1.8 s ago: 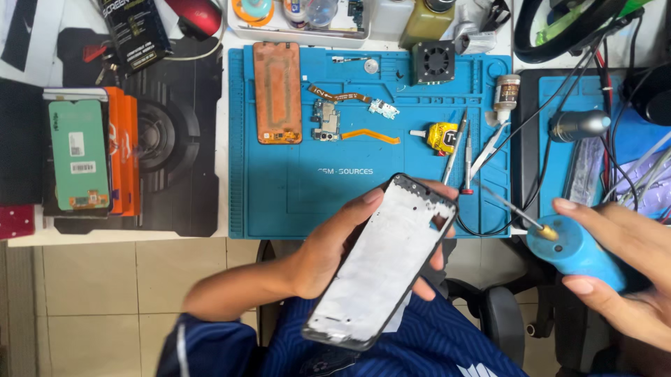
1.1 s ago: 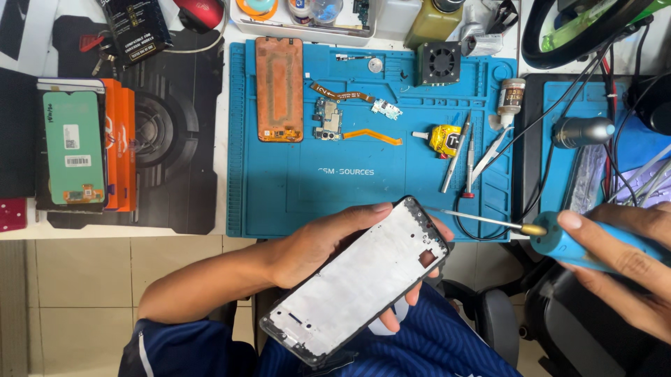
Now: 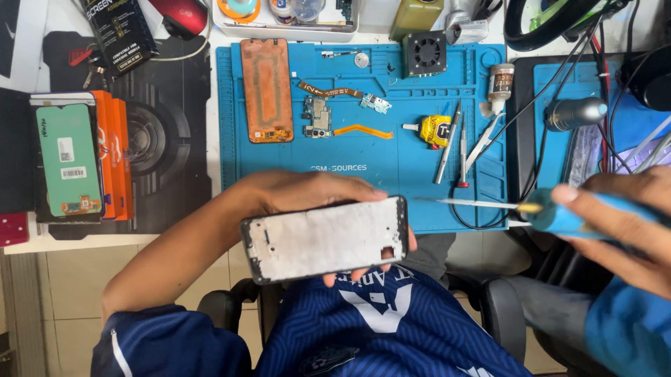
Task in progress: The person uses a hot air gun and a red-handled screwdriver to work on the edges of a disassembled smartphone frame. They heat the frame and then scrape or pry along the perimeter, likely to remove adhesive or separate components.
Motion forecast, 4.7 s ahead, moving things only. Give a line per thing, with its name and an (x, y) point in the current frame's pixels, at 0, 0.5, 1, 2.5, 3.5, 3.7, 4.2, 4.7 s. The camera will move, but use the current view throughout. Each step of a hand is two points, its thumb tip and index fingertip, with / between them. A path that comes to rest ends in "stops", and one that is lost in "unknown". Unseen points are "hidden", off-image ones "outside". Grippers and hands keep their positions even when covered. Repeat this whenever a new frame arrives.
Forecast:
silver and black smartphone frame: (326, 240) (360, 196) (371, 207) (360, 194) stops
blue rotary tool with thin metal rod: (577, 215) (505, 209) (521, 208) (517, 244) (469, 252) (465, 255) (483, 267) (556, 242)
left hand: (384, 199)/(411, 247) (399, 167)/(409, 167) (421, 192)/(407, 190) (421, 220)/(429, 207) (316, 271)/(304, 268) (300, 283)/(285, 280) (325, 276)/(307, 266) (311, 108)/(305, 101)
right hand: (572, 232)/(552, 189) (489, 223)/(498, 171) (496, 220)/(507, 169) (498, 266)/(496, 211) (470, 262)/(447, 223) (479, 275)/(446, 231) (491, 287)/(476, 242) (548, 264)/(554, 204)

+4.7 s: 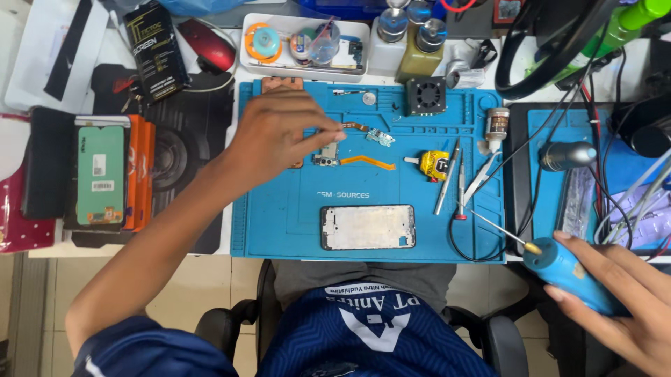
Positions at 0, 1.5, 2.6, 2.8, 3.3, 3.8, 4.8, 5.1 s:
silver and black smartphone frame: (368, 227) (372, 231) (328, 186) (329, 188) (331, 185) (353, 167) (346, 169) (347, 171)
blue rotary tool with thin metal rod: (568, 274) (515, 230) (423, 310) (422, 304) (436, 296) (448, 283) (445, 289) (444, 290)
left hand: (337, 138)/(332, 131) (341, 260)/(342, 195) (223, 219)/(303, 132) (228, 227)/(311, 138) (244, 216)/(331, 132) (292, 140)/(368, 107) (284, 135)/(357, 105) (285, 140)/(356, 111)
right hand: (561, 296)/(565, 236) (493, 235)/(513, 202) (398, 317)/(420, 250) (398, 309)/(424, 243) (418, 303)/(440, 242) (432, 292)/(444, 236) (427, 298)/(438, 242) (427, 299)/(439, 242)

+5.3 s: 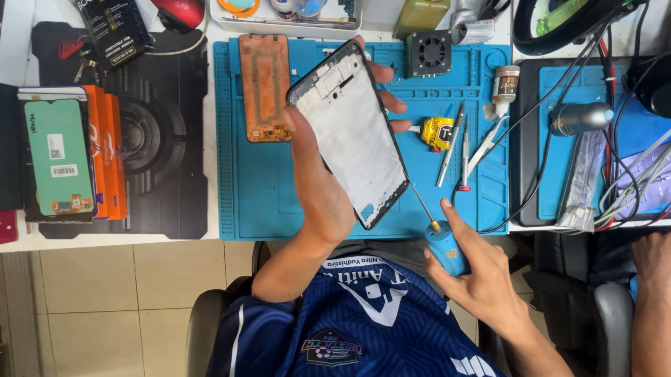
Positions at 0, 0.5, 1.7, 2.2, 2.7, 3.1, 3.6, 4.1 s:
silver and black smartphone frame: (351, 136) (360, 147) (344, 148) (365, 164) (381, 185) (391, 196) (381, 209) (358, 222)
blue rotary tool with thin metal rod: (446, 249) (442, 239) (440, 248) (446, 234) (463, 218) (473, 212) (486, 218) (517, 220)
left hand: (278, 112)/(357, 65) (298, 116)/(366, 63) (277, 125)/(351, 68) (309, 139)/(378, 86) (336, 151)/(406, 106) (347, 161)/(405, 115) (346, 162)/(412, 142) (346, 161)/(411, 180)
right hand: (426, 253)/(444, 197) (421, 236)/(441, 185) (424, 249)/(434, 200) (428, 236)/(443, 186) (449, 219)/(467, 170) (456, 211)/(480, 161) (466, 224)/(485, 174) (511, 235)/(506, 184)

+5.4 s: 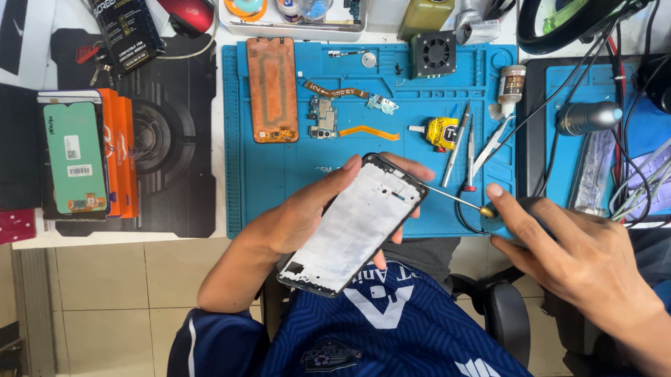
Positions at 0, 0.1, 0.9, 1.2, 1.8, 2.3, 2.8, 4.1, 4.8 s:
silver and black smartphone frame: (353, 225) (351, 225) (356, 231) (355, 231) (356, 234) (351, 229) (352, 235) (339, 242) (345, 239)
blue rotary tool with thin metal rod: (514, 223) (514, 224) (508, 229) (505, 231) (506, 226) (505, 232) (507, 221) (524, 191) (532, 192)
left hand: (353, 152)/(427, 178) (352, 150)/(421, 177) (355, 157)/(430, 182) (357, 157)/(438, 184) (377, 166)/(438, 207) (368, 164)/(430, 197) (378, 169)/(435, 209) (406, 173)/(416, 258) (405, 152)/(422, 258)
right hand: (504, 240)/(495, 187) (505, 240)/(498, 188) (495, 239)/(498, 193) (492, 240)/(488, 196) (494, 240)/(484, 193) (494, 245)/(486, 196) (496, 242)/(477, 186) (547, 196)/(478, 174) (534, 200)/(482, 170)

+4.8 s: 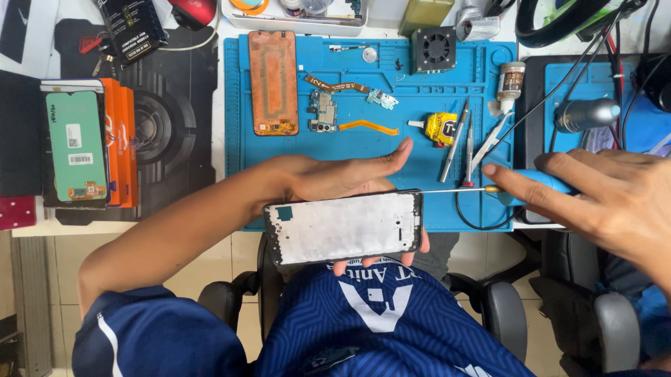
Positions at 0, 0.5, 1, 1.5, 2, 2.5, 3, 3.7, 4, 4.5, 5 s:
silver and black smartphone frame: (344, 228) (355, 234) (349, 229) (357, 233) (373, 236) (371, 233) (385, 237) (383, 236) (388, 236) (394, 238) (401, 234)
blue rotary tool with thin metal rod: (533, 187) (511, 191) (536, 193) (518, 194) (509, 198) (530, 199) (506, 196) (502, 192) (485, 190) (474, 187) (476, 192)
left hand: (405, 141)/(421, 251) (422, 199)/(427, 263) (404, 194)/(426, 255) (421, 199)/(430, 268) (434, 205)/(447, 269) (428, 192)/(452, 256) (441, 196)/(463, 262) (439, 201)/(456, 264) (446, 199)/(458, 264) (448, 211)/(443, 268) (450, 205)/(447, 258)
right hand: (535, 196)/(482, 164) (554, 192)/(467, 173) (527, 214)/(485, 170) (524, 215)/(468, 171) (517, 214)/(461, 173) (523, 220)/(483, 168) (503, 209)/(457, 175) (504, 207)/(454, 173) (507, 195)/(442, 170) (506, 191)/(432, 167) (507, 193)/(438, 166)

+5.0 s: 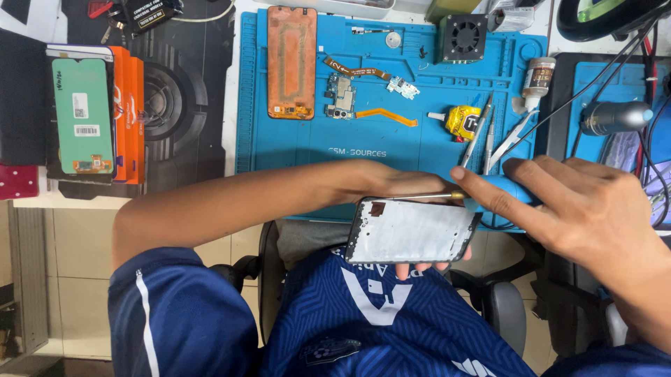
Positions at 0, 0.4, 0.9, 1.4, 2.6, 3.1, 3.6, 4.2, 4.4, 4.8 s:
silver and black smartphone frame: (412, 231) (416, 223) (415, 221) (417, 216) (385, 60) (340, 149) (352, 186) (366, 218) (365, 218) (367, 226)
blue rotary tool with thin metal rod: (497, 194) (509, 191) (500, 187) (497, 190) (437, 263) (425, 269) (426, 265) (423, 268) (422, 266) (425, 260)
left hand: (466, 205)/(457, 258) (477, 185)/(471, 245) (467, 192)/(462, 242) (472, 168)/(464, 227) (286, 43)/(433, 23) (253, 138)/outside (325, 200)/(345, 54) (340, 180)/(357, 134) (318, 190)/(348, 140) (306, 164)/(412, 177)
right hand: (529, 196)/(460, 164) (526, 186)/(469, 161) (523, 187)/(463, 159) (489, 203)/(462, 161) (426, 285)/(428, 211) (416, 290)/(414, 218) (416, 286)/(415, 213) (413, 287)/(414, 223) (414, 285)/(414, 219) (414, 277)/(414, 212)

